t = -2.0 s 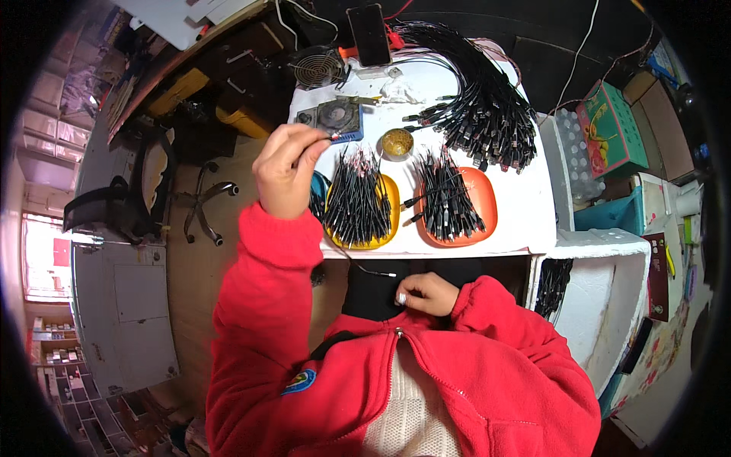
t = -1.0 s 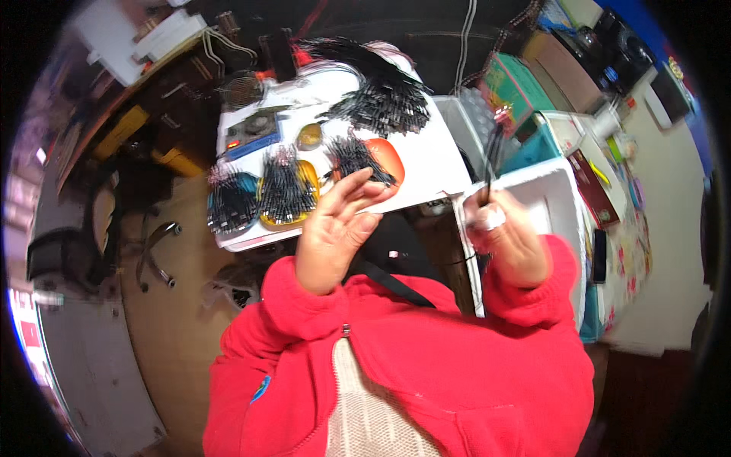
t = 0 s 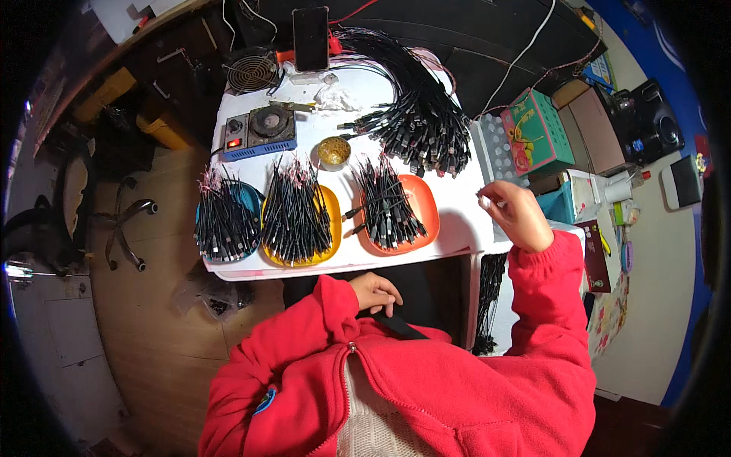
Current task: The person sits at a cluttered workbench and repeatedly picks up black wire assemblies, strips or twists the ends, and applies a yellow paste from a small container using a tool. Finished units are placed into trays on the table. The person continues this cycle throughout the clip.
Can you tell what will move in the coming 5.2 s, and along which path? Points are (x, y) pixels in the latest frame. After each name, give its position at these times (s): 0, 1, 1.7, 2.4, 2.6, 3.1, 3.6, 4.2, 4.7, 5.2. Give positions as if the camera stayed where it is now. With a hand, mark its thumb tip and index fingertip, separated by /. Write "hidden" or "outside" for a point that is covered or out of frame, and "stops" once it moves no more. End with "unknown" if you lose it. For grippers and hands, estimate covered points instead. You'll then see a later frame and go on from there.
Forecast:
small metal tin of yellow paste: (333, 152) (333, 152) (333, 152) (330, 151) (335, 149) (344, 215) (357, 279) (372, 288) stops
small yellow-handled metal tool: (302, 106) (311, 108) (345, 116) (318, 111) (323, 108) (351, 137) (423, 288) (408, 308) (412, 299) (414, 306)
left hand: (393, 301)/(400, 304) (403, 312)/(409, 316) (404, 308)/(408, 313) (403, 307)/(409, 311) (402, 306)/(408, 309) (354, 260)/(312, 192) (350, 316)/(336, 222) (367, 324)/(350, 236) (358, 324)/(349, 234) (359, 326)/(353, 234)
right hand: (483, 202)/(485, 197) (317, 109)/(313, 102) (373, 122)/(370, 117) (344, 166)/(327, 120) (346, 164)/(334, 116) (366, 243)/(364, 146) (440, 252)/(434, 244) (411, 284)/(411, 272) (417, 271)/(418, 263) (423, 284)/(423, 277)

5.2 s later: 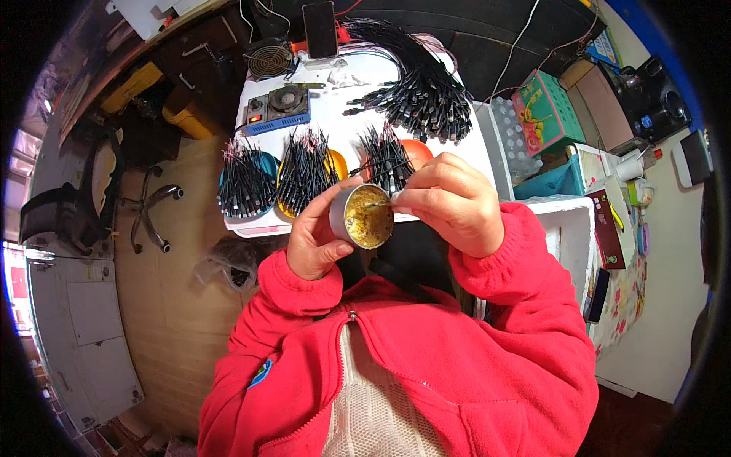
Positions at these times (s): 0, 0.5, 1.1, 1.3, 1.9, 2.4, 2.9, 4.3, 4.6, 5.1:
small metal tin of yellow paste: (363, 216) (364, 217) (361, 221) (362, 224) (361, 219) (360, 220) (361, 220) (351, 231) stops
small yellow-handled metal tool: (386, 205) (381, 208) (380, 235) (377, 225) (393, 231) (389, 207) (391, 230) (380, 250) (379, 252) (384, 233)
left hand: (351, 252)/(352, 178) (349, 251)/(353, 180) (348, 257)/(351, 184) (350, 258)/(353, 185) (351, 257)/(347, 181) (349, 254)/(348, 183) (338, 248)/(355, 187) (326, 251)/(333, 195) (354, 277)/(335, 204) (349, 275)/(331, 193)
right hand: (411, 214)/(407, 202) (411, 217)/(401, 203) (412, 237)/(398, 224) (410, 236)/(398, 223) (428, 249)/(413, 231) (408, 212)/(408, 203) (423, 241)/(412, 226) (404, 256)/(398, 242) (397, 254)/(403, 247) (401, 239)/(408, 228)

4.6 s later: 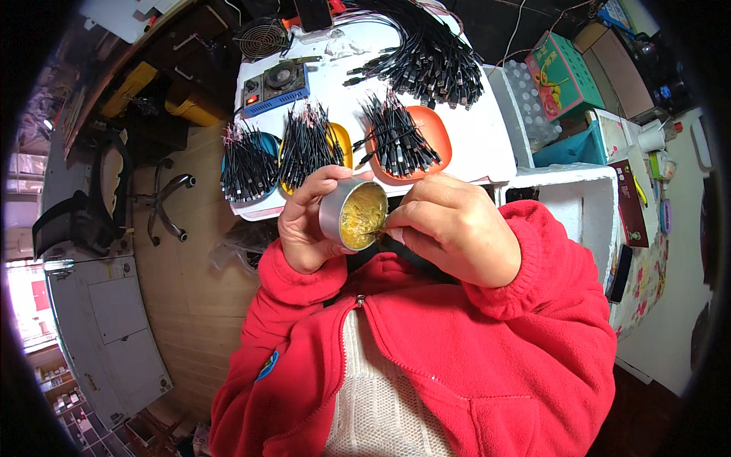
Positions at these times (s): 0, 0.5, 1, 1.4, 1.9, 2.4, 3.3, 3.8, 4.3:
small metal tin of yellow paste: (355, 214) (352, 210) (351, 209) (352, 207) (354, 205) (350, 201) (333, 192) (333, 190) (332, 183)
small yellow-handled metal tool: (380, 232) (384, 212) (386, 185) (381, 204) (369, 194) (373, 188) (355, 181) (357, 171) (359, 191)
left hand: (356, 259)/(330, 182) (352, 257)/(327, 170) (347, 251)/(330, 165) (344, 251)/(338, 165) (329, 240)/(345, 165) (318, 225)/(342, 164) (283, 200)/(341, 168) (287, 203)/(336, 165) (294, 207)/(317, 165)
right hand: (401, 234)/(407, 225) (404, 217)/(410, 205) (407, 189)/(412, 173) (400, 205)/(399, 184) (391, 196)/(388, 182) (398, 180)/(395, 169) (404, 191)/(383, 178) (415, 178)/(393, 164) (410, 212)/(385, 191)

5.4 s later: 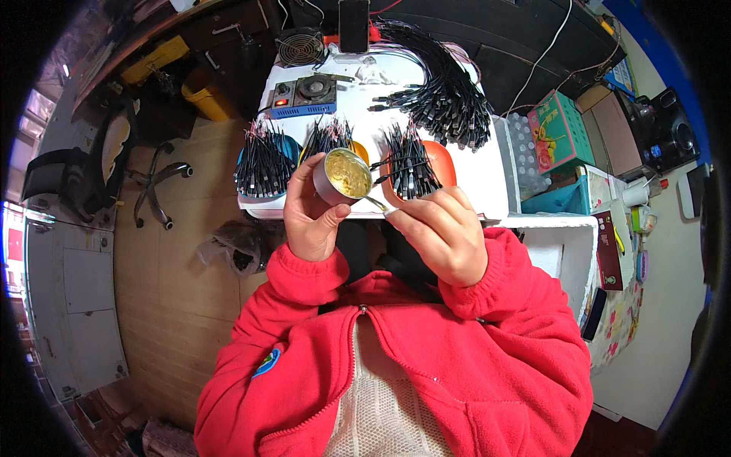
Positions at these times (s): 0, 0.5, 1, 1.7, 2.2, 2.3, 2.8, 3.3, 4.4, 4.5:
small metal tin of yellow paste: (344, 176) (354, 180) (358, 102) (366, 122) stops
small yellow-handled metal tool: (379, 206) (396, 175) (417, 97) (389, 86) stops
left hand: (347, 209)/(316, 156) (348, 206)/(329, 159) (363, 124)/(345, 83) (362, 137)/(364, 93) (363, 165)/(386, 155) (371, 182)/(395, 169) (389, 217)/(394, 209) (402, 150)/(401, 139) (348, 115)/(349, 118) (343, 120)/(347, 124)
right hand: (409, 225)/(403, 208) (411, 186)/(409, 174) (429, 99)/(427, 92) (391, 72)/(390, 72) (381, 166)/(385, 139) (364, 195)/(371, 156) (447, 229)/(430, 233) (439, 219)/(436, 224) (419, 160)/(419, 160) (420, 157)/(418, 159)

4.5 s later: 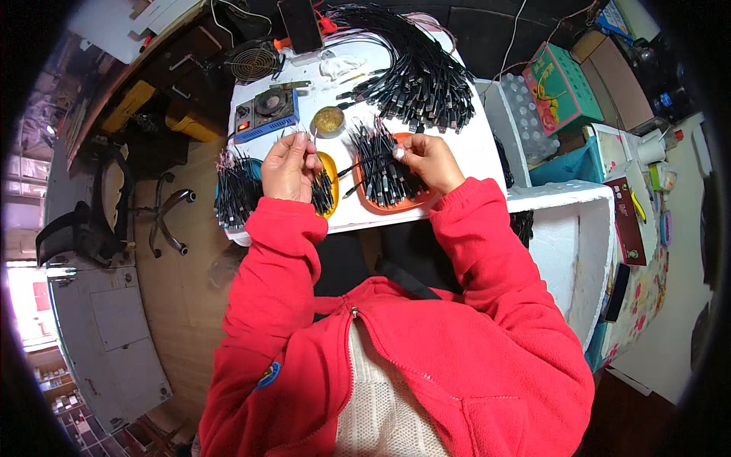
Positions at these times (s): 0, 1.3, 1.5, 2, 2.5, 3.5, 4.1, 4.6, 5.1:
bunch of short black wires: (314, 154) (365, 206) (366, 206) (363, 206) (373, 209) (376, 224) (372, 231) stops
left hand: (298, 136)/(303, 139) (355, 204)/(359, 197) (355, 204)/(360, 197) (355, 203)/(355, 194) (368, 211)/(366, 194) (368, 220)/(382, 213) (367, 221)/(378, 215) (371, 230)/(380, 223) (371, 236)/(378, 223)
right hand: (396, 152)/(396, 153) (387, 193)/(378, 188) (383, 193)/(375, 189) (383, 190)/(380, 187) (383, 197)/(387, 198) (392, 207)/(387, 202) (386, 215)/(383, 208) (389, 213)/(382, 205) (391, 218)/(377, 217)

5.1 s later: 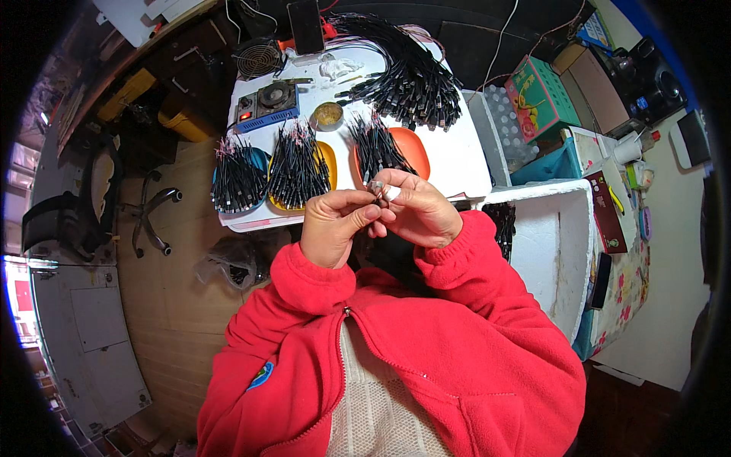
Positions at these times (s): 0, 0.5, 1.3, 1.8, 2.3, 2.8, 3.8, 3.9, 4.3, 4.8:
bunch of short black wires: (379, 202) (382, 201) (360, 172) (353, 175) (337, 184) (318, 182) (285, 198) (289, 201) (323, 193) (344, 185)
long black cable: hidden hidden hidden hidden hidden (417, 27) (304, 164) (306, 171) (333, 186) (353, 179)
left hand: (374, 208)/(380, 197) (375, 208)/(383, 198) (359, 173)/(368, 177) (351, 176)/(362, 180) (337, 185)/(349, 187) (313, 169)/(329, 168) (280, 204)/(296, 204) (283, 206)/(300, 205) (317, 200)/(328, 186) (336, 191)/(352, 188)
right hand: (394, 188)/(380, 188) (387, 189)/(374, 185) (390, 69)/(397, 76) (391, 68)/(395, 66) (392, 71)/(397, 67) (401, 14)/(409, 27) (337, 149)/(329, 136) (337, 153)/(330, 139) (337, 188)/(342, 181) (364, 176)/(358, 170)

